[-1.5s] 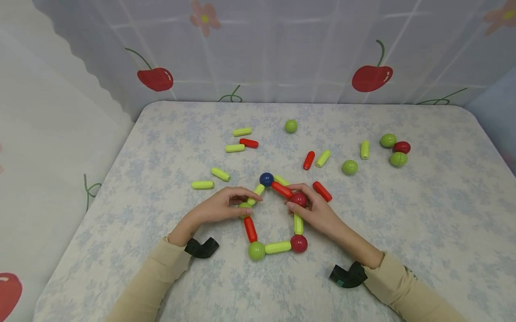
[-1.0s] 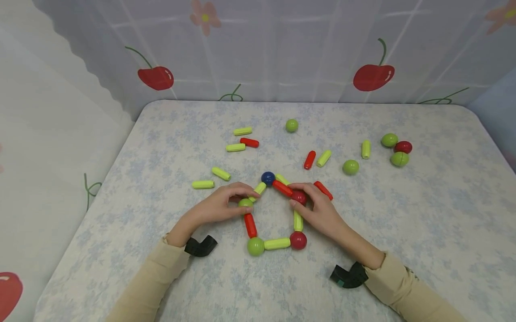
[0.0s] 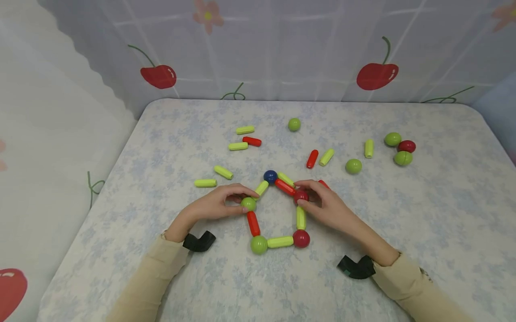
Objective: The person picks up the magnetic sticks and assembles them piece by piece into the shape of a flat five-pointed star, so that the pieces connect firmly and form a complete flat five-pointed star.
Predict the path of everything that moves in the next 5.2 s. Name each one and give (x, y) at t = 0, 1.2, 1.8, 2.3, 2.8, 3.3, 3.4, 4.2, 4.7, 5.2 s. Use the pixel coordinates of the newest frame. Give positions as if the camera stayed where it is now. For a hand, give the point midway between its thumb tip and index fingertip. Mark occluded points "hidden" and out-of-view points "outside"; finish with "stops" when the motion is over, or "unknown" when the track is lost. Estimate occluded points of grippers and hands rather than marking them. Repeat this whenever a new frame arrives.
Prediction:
left hand: (255, 204) (254, 206) (253, 206) (252, 203) (257, 218) (259, 226) (258, 226) (259, 217) unknown
right hand: (298, 194) (299, 196) (299, 198) (296, 201) (289, 222) stops

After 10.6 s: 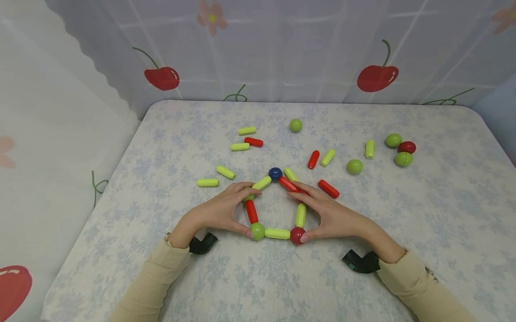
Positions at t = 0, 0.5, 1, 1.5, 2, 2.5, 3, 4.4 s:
yellow-green magnetic stick: (226, 172) (226, 172) (226, 172) (230, 174) (235, 172) (245, 175) (245, 177) (245, 184)
left hand: (260, 214) (257, 199) (239, 176) (231, 176) (236, 170) (248, 168) (250, 169) (223, 177)

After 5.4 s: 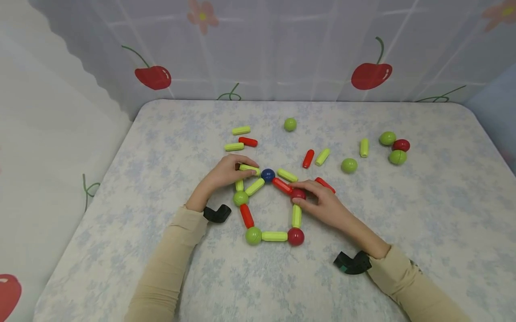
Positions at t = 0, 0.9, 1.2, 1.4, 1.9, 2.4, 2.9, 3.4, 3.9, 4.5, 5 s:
left hand: (260, 171) (259, 173) (258, 174) (257, 174) (258, 174) (260, 174) (244, 170) (248, 196) (247, 176) (259, 136) (296, 127)

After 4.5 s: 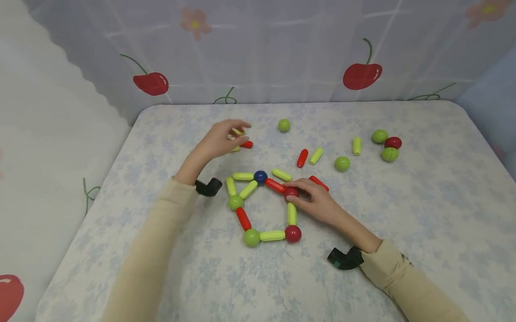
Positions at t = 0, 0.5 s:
left hand: (253, 137) (290, 128)

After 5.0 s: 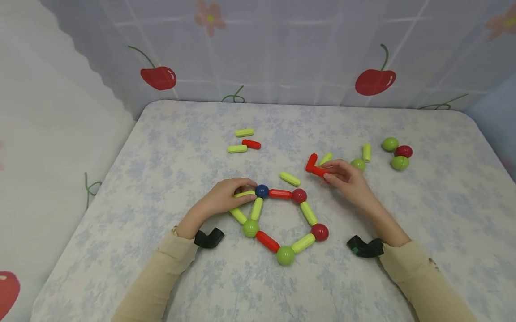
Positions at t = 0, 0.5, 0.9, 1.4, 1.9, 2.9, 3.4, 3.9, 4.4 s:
yellow-green magnetic stick: (245, 194) (245, 194) (245, 195) (245, 195) (245, 195) (245, 196) (244, 197) (244, 205) hidden
red magnetic stick: (317, 171) (276, 175) (274, 180) stops
left hand: (259, 194) (259, 194) (260, 193) (260, 194) (260, 194) (260, 194) (260, 196) (264, 190) (277, 185)
right hand: (324, 172) (284, 169) (280, 173) (280, 173) (291, 180) (291, 181) (319, 163) (326, 168) (326, 167)

